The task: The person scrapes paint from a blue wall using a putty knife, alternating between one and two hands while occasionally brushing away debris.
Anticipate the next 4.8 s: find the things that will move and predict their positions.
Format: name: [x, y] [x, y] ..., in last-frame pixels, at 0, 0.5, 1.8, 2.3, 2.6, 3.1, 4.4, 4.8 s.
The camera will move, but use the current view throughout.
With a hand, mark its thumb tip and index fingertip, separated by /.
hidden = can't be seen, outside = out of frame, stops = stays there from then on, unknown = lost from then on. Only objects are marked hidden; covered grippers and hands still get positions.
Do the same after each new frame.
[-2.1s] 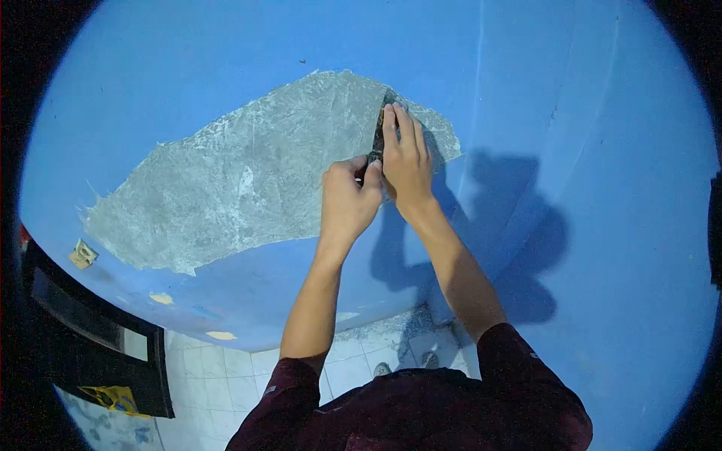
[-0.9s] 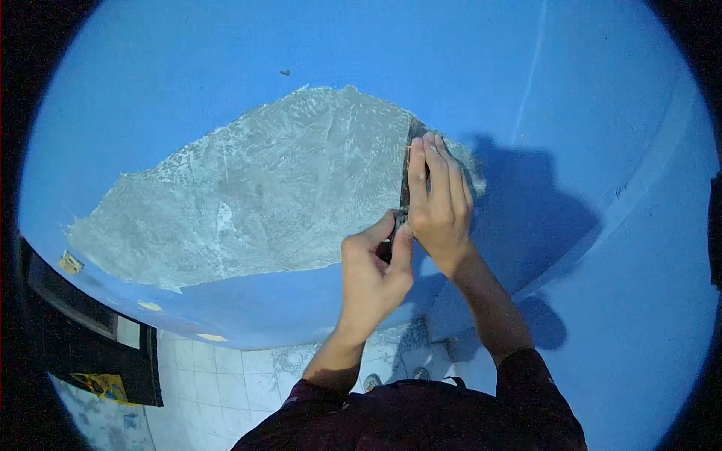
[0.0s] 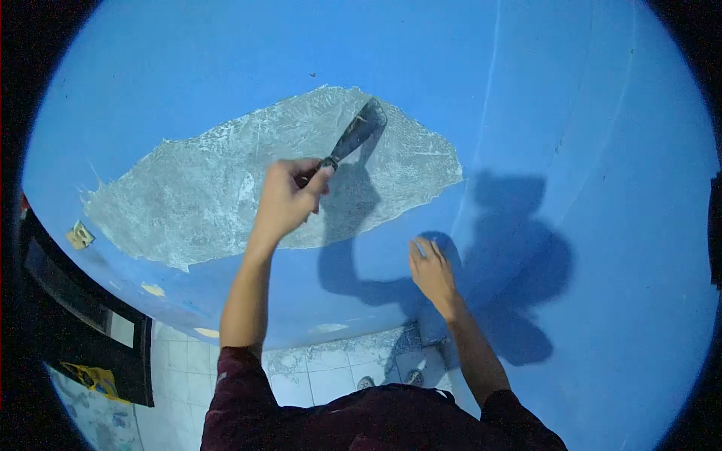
metal putty knife with black handle: [342, 150] [355, 139] [367, 143] [359, 178] [387, 175] [405, 178] stops
left hand: [328, 171]/[328, 182] [343, 152]/[338, 162] [360, 157]/[350, 162] [355, 194]/[354, 213] [388, 194]/[392, 212] [409, 196]/[413, 211] [399, 192]/[405, 197] [406, 195]/[411, 198]
right hand: [412, 257]/[412, 242] [417, 301]/[417, 289] [415, 319]/[407, 308] [418, 309]/[414, 300] [406, 195]/[414, 157] [416, 161]/[420, 136] [413, 159]/[420, 134] [415, 155]/[423, 134]

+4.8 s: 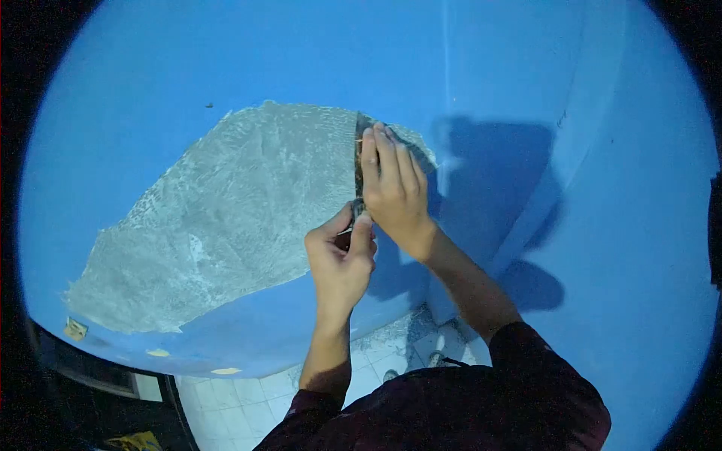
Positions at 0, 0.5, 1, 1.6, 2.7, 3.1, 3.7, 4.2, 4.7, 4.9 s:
metal putty knife with black handle: [359, 189] [371, 191] [324, 193] [316, 162] [379, 201] [381, 195] [378, 191] [377, 192] [394, 190] [391, 192]
left hand: [370, 218]/[377, 218] [381, 212]/[391, 218] [323, 218]/[328, 217] [303, 181]/[300, 202] [380, 219]/[387, 237] [389, 214]/[399, 227] [383, 215]/[389, 214] [375, 211]/[380, 212] [405, 206]/[416, 217] [392, 210]/[400, 223]
right hand: [370, 161]/[373, 131] [383, 162]/[376, 130] [407, 265]/[401, 249] [432, 345]/[430, 335] [396, 204]/[409, 160] [393, 174]/[397, 141] [393, 170]/[400, 136] [395, 166]/[404, 134] [403, 168]/[403, 135] [403, 182]/[403, 147]

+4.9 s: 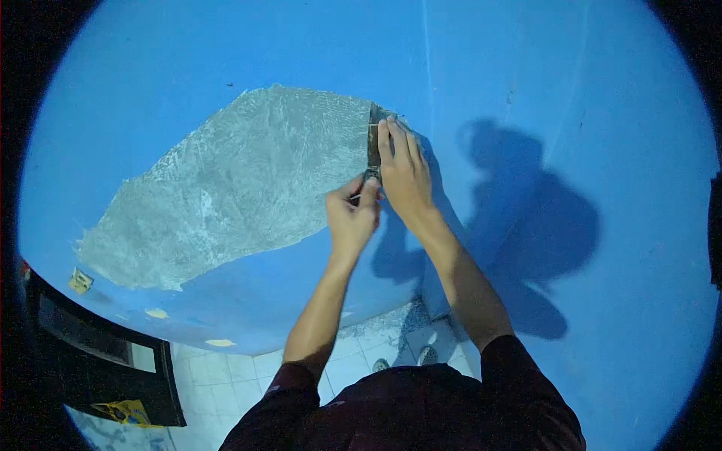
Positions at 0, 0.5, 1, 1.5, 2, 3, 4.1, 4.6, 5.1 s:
metal putty knife with black handle: [373, 165] [325, 143] [341, 130] [372, 218] [365, 250] [383, 166] [379, 164] [375, 158] [372, 158]
left hand: [373, 179]/[380, 192] [315, 157]/[312, 176] [327, 141]/[323, 154] [364, 231]/[364, 246] [361, 269]/[370, 266] [379, 185]/[381, 165] [375, 180]/[379, 163] [370, 170]/[373, 158] [369, 174]/[374, 162]
right hand: [386, 158]/[386, 127] [395, 300]/[391, 287] [416, 313]/[415, 303] [424, 308]/[418, 299] [399, 248]/[405, 220] [391, 151]/[393, 123] [391, 143]/[393, 119] [389, 140]/[393, 118] [392, 135]/[398, 115]

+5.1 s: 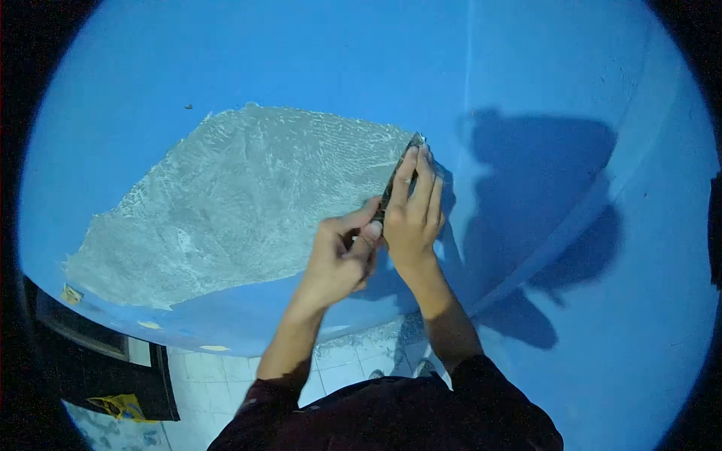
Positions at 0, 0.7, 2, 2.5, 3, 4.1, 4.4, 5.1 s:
metal putty knife with black handle: [384, 203] [399, 214] [402, 211] [390, 209] [396, 210] [382, 250] [362, 259] [396, 231]
left hand: [378, 227]/[386, 205] [388, 236]/[399, 212] [400, 235]/[404, 213] [384, 227]/[391, 208] [393, 228]/[401, 212] [380, 266]/[388, 242] [359, 283]/[363, 252] [395, 246]/[392, 210]
right hand: [410, 172]/[421, 147] [414, 216]/[429, 188] [415, 195]/[426, 161] [411, 190]/[427, 160] [414, 192]/[426, 160] [416, 279]/[427, 250] [374, 258]/[379, 219] [408, 205]/[412, 172]

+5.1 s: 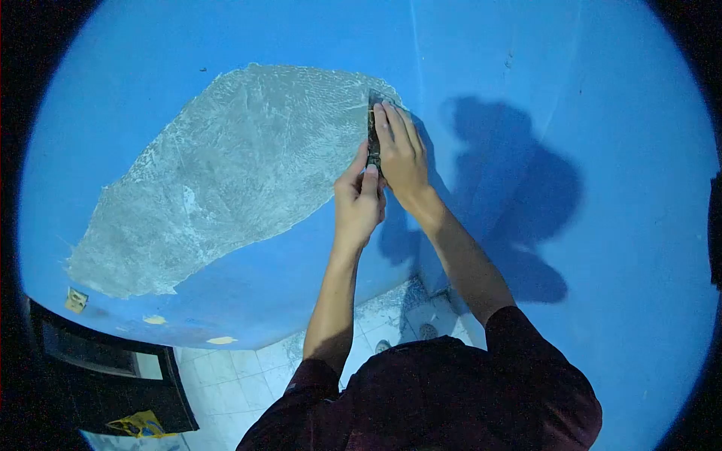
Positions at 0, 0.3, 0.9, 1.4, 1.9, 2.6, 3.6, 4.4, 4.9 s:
metal putty knife with black handle: [373, 156] [375, 145] [371, 137] [372, 131] [357, 123] [386, 115] [370, 134] [358, 134] [351, 120]
left hand: [374, 164]/[368, 139] [375, 160]/[375, 134] [373, 149]/[371, 122] [366, 149]/[367, 124] [353, 137]/[363, 113] [384, 128]/[390, 103] [377, 149]/[364, 127] [358, 148]/[353, 124] [347, 135]/[351, 116]
right hand: [381, 135]/[380, 107] [380, 124]/[381, 96] [378, 119]/[383, 91] [377, 119]/[383, 91] [371, 108]/[382, 88] [394, 108]/[406, 82] [374, 118]/[368, 88] [366, 117]/[365, 87] [371, 194]/[373, 177]

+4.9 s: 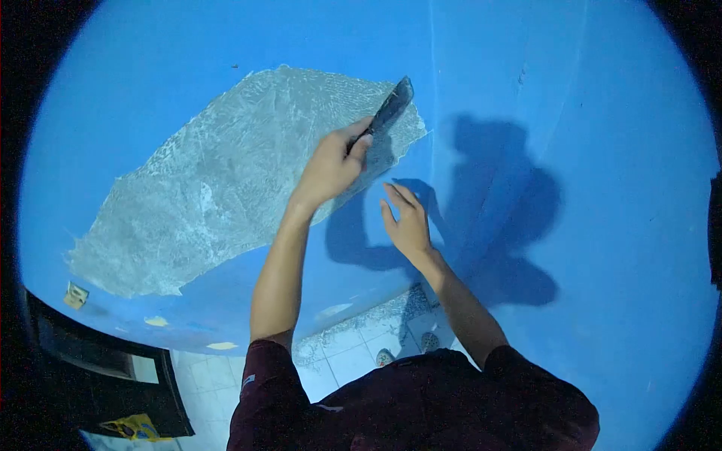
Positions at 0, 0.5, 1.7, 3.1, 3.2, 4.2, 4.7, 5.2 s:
metal putty knife with black handle: [373, 126] [378, 154] [368, 146] [341, 119] [346, 120] [358, 144] [352, 138] [312, 126]
left hand: [370, 140]/[372, 123] [377, 166]/[373, 144] [374, 156]/[364, 137] [335, 127]/[334, 112] [340, 133]/[341, 118] [361, 150]/[349, 137] [357, 151]/[349, 133] [302, 138]/[304, 127]
right hand: [386, 199]/[388, 183] [392, 140]/[384, 107] [373, 128]/[366, 99] [373, 255]/[371, 241] [371, 261]/[368, 245] [362, 124]/[357, 92] [362, 119]/[363, 88] [387, 220]/[382, 204]

